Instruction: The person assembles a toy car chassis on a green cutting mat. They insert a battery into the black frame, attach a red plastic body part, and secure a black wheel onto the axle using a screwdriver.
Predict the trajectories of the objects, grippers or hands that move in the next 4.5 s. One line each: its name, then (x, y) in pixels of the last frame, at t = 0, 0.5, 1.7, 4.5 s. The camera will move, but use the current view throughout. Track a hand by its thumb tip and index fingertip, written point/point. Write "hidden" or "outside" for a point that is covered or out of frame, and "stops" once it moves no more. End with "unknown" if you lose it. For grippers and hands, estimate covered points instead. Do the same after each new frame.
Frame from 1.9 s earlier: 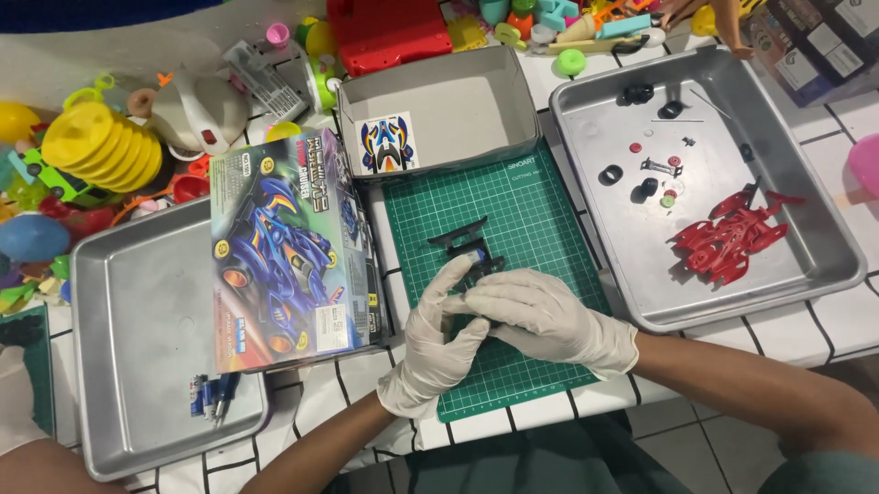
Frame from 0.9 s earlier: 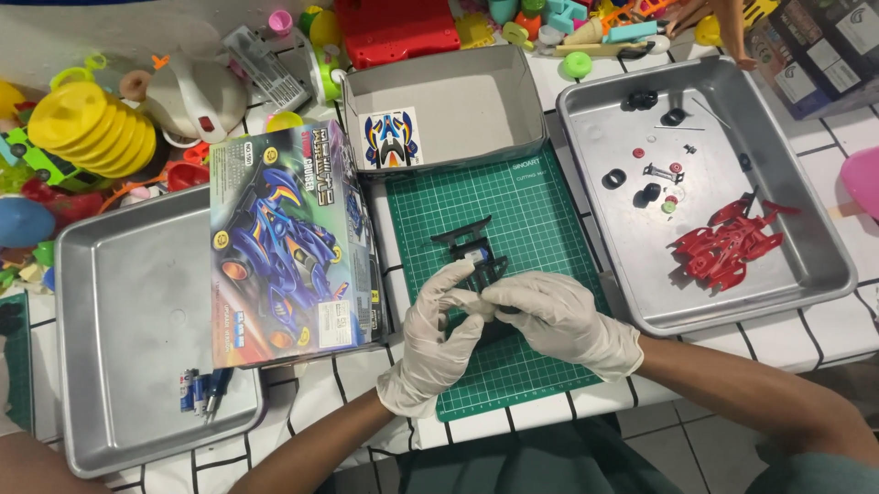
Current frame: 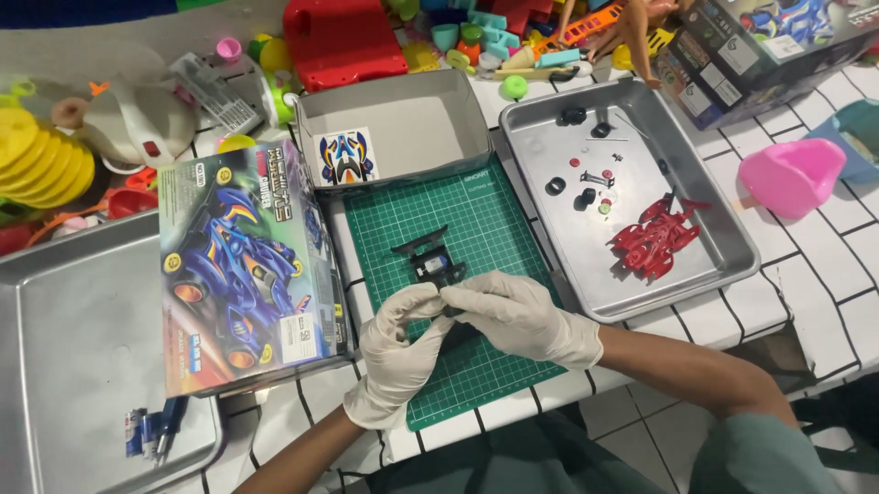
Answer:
blue and white AA battery: (150, 429) (150, 429) (150, 429) (225, 449)
blue and white AA battery: (133, 434) (133, 434) (133, 434) (213, 469)
left hand: (453, 317)/(430, 289) (450, 316)/(431, 276) (383, 352)/(433, 272) (225, 458)/(200, 436)
right hand: (454, 302)/(447, 292) (579, 230)/(570, 216) (602, 199)/(585, 182) (632, 193)/(618, 184)

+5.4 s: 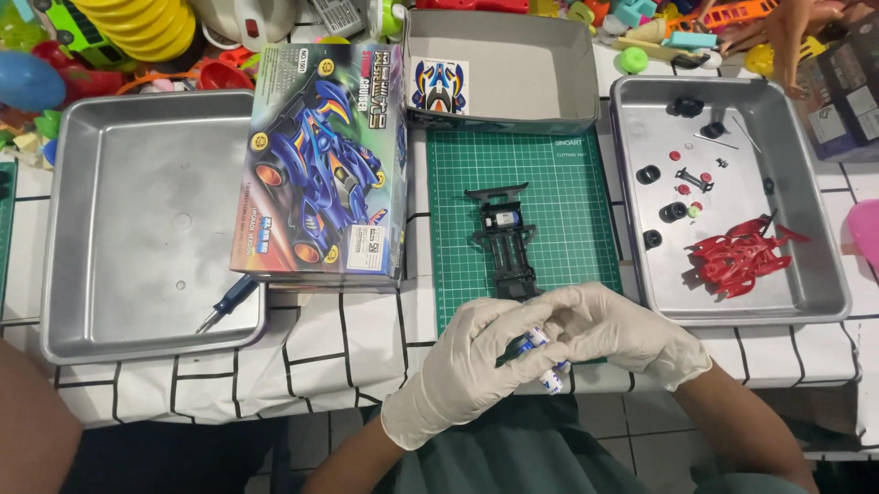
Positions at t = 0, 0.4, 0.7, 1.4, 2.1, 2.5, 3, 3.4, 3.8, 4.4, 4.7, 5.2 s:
blue and white AA battery: (536, 340) (537, 234) (527, 237) (515, 244) (513, 248) (518, 241) (518, 241) (518, 241) (518, 241) (518, 241) (522, 248) (506, 255)
blue and white AA battery: (551, 376) (521, 346) (535, 338) (527, 322) (525, 323) (513, 289) (552, 245) (511, 243) (519, 237) (510, 237) (517, 248) (512, 261)
left hand: (565, 347)/(563, 327) (534, 359)/(502, 347) (488, 308)/(504, 335) (498, 291)/(503, 306) (494, 289)/(502, 302) (489, 305)/(506, 299) (510, 297)/(481, 257) (497, 293)/(494, 305) (501, 300)/(500, 300) (502, 310)/(501, 298) (514, 334)/(505, 318) (511, 268)/(491, 201)
right hand: (548, 355)/(519, 328) (534, 241)/(531, 210) (522, 241)/(522, 214) (511, 261)/(509, 221) (517, 251)/(508, 229) (559, 256)/(544, 232) (543, 258)/(553, 241) (519, 282)/(506, 264) (528, 272)/(517, 260) (507, 280)/(502, 264) (509, 299)/(537, 246) (533, 303)/(543, 231)

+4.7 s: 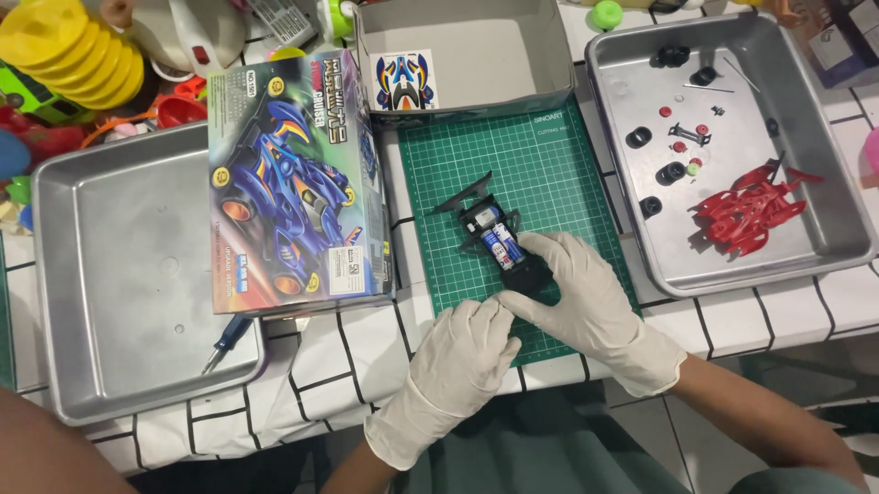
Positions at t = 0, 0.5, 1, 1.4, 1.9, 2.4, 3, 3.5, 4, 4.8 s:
black toy car chassis: (497, 240) (484, 260) (498, 274) (491, 246) (493, 264) (491, 267) (490, 268) stops
blue and white AA battery: (508, 243) (492, 254) (505, 268) (497, 245) (499, 254) (496, 258) (496, 263) stops
blue and white AA battery: (497, 250) (488, 264) (494, 261) (486, 242) (488, 261) (485, 266) (484, 268) stops
left hand: (512, 335)/(501, 319) (499, 266)/(466, 202) (502, 272)/(470, 241) (493, 252)/(488, 244) (473, 256)/(476, 270) (463, 252)/(473, 264) (456, 256)/(470, 258) (457, 259)/(470, 254) (458, 256)/(472, 254) (466, 253)/(470, 272)
right hand: (503, 298)/(523, 238) (527, 299)/(526, 223) (546, 238)/(502, 193) (517, 255)/(524, 197) (495, 257)/(492, 223) (493, 256)/(485, 227) (491, 255)/(484, 233) stops

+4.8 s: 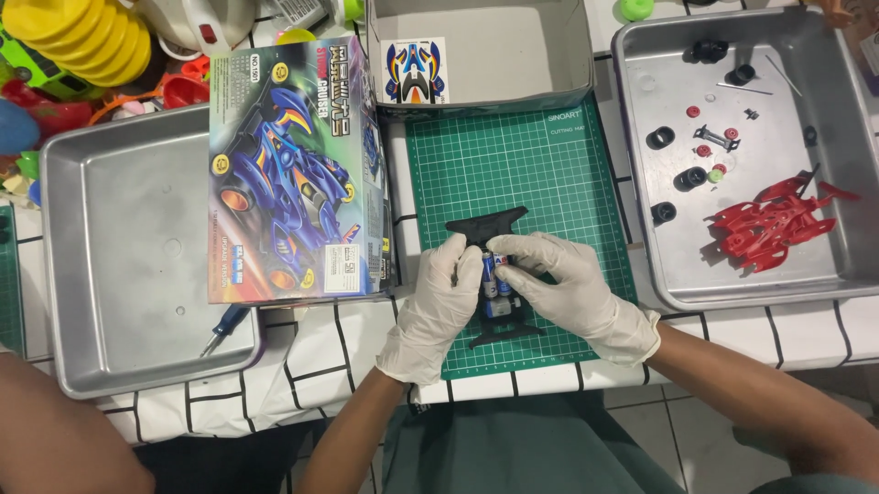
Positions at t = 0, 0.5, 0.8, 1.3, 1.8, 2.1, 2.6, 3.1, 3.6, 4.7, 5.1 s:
black toy car chassis: (496, 279) (493, 277) (494, 281) (504, 283) (494, 273) (499, 273) (498, 262) (487, 277) (483, 286) (527, 268) (527, 268)
blue and white AA battery: (501, 272) (498, 271) (500, 273) (515, 273) (526, 263) (533, 256) (546, 244) (558, 283) (552, 303) (539, 363) (571, 317)
blue and white AA battery: (489, 276) (487, 275) (490, 273) (497, 277) (514, 277) (515, 276) (568, 283) (570, 271) (577, 299) (542, 337) (556, 297)
left hand: (471, 253)/(475, 272) (473, 253)/(483, 259) (475, 247)/(482, 264) (464, 254)/(484, 240) (473, 238)/(475, 219) (467, 237)/(484, 229) (480, 225)/(467, 208) (468, 237)/(459, 227) (555, 325)/(514, 258) (515, 318)/(525, 325) (540, 315)/(540, 279)
right hand: (497, 265)/(490, 242) (500, 266)/(494, 241) (497, 271)/(488, 243) (503, 278)/(495, 246) (496, 290)/(501, 279) (512, 273)/(507, 264) (555, 233)/(551, 225) (563, 292)/(568, 278) (567, 302)/(561, 273) (556, 281)/(561, 240) (562, 283)/(558, 238)

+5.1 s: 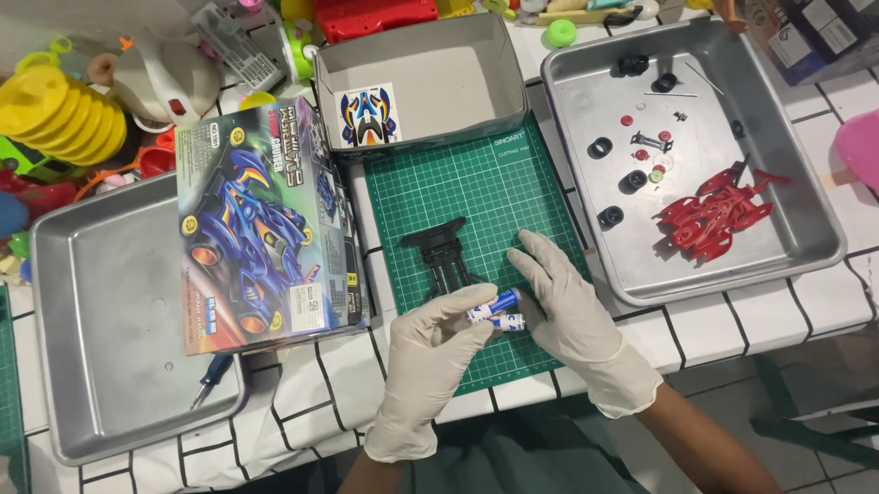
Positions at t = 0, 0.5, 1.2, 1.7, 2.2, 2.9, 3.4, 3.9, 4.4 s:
blue and white AA battery: (507, 322) (375, 426) (260, 406) (177, 391) stops
blue and white AA battery: (492, 306) (358, 415) (257, 393) (186, 378) stops
red plastic car body shell: (714, 215) (714, 215) (714, 215) (714, 215) (714, 215) (714, 215) (714, 215) (697, 216) (793, 173)
left hand: (495, 325)/(491, 291) (356, 419)/(353, 393) (193, 389)/(187, 376) (173, 395)/(173, 389) (497, 402)/(467, 353) (476, 359)/(425, 285) (459, 349)/(428, 287) stops
right hand: (526, 292)/(511, 250) (517, 290)/(512, 251) (523, 297)/(517, 257) (513, 293)/(509, 253) (524, 293)/(518, 255) (701, 174)/(725, 121) (753, 192)/(760, 161) (727, 208)/(775, 116) (863, 168)/outside

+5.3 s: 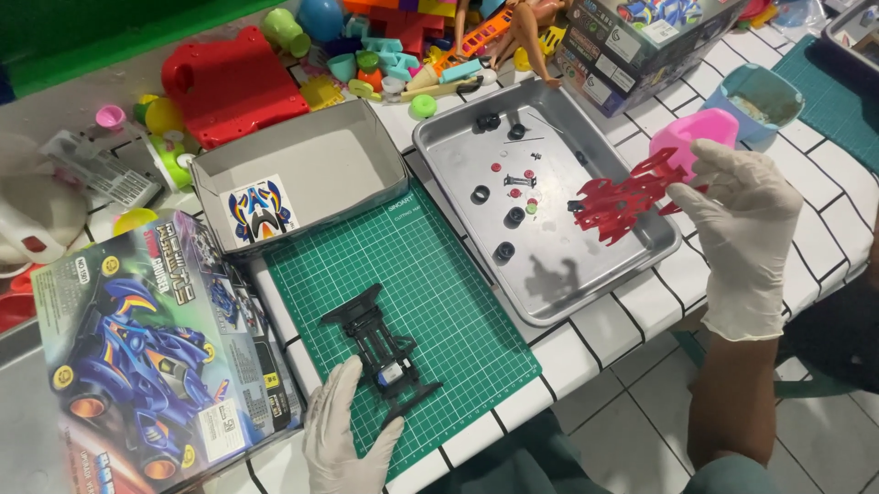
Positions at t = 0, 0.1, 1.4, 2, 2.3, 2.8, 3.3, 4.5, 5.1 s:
red plastic car body shell: (626, 196) (614, 203) (564, 242) stops
black plastic cover piece: hidden hidden (595, 178) (573, 204) stops
left hand: (401, 416)/(353, 365) (400, 414)/(352, 364) (400, 416)/(356, 364) (401, 415)/(357, 365) (406, 414)/(358, 363) (407, 416)/(360, 365) (401, 422)/(354, 366) (364, 326)/(351, 326) (359, 347)/(349, 335)
right hand: (665, 186)/(694, 145) (652, 192)/(677, 151) (603, 184)/(589, 175) (603, 187)/(568, 175) (549, 155)/(533, 154) (562, 162)/(555, 153) (564, 160)/(551, 156) (567, 148)/(550, 139) (407, 349)/(393, 352)

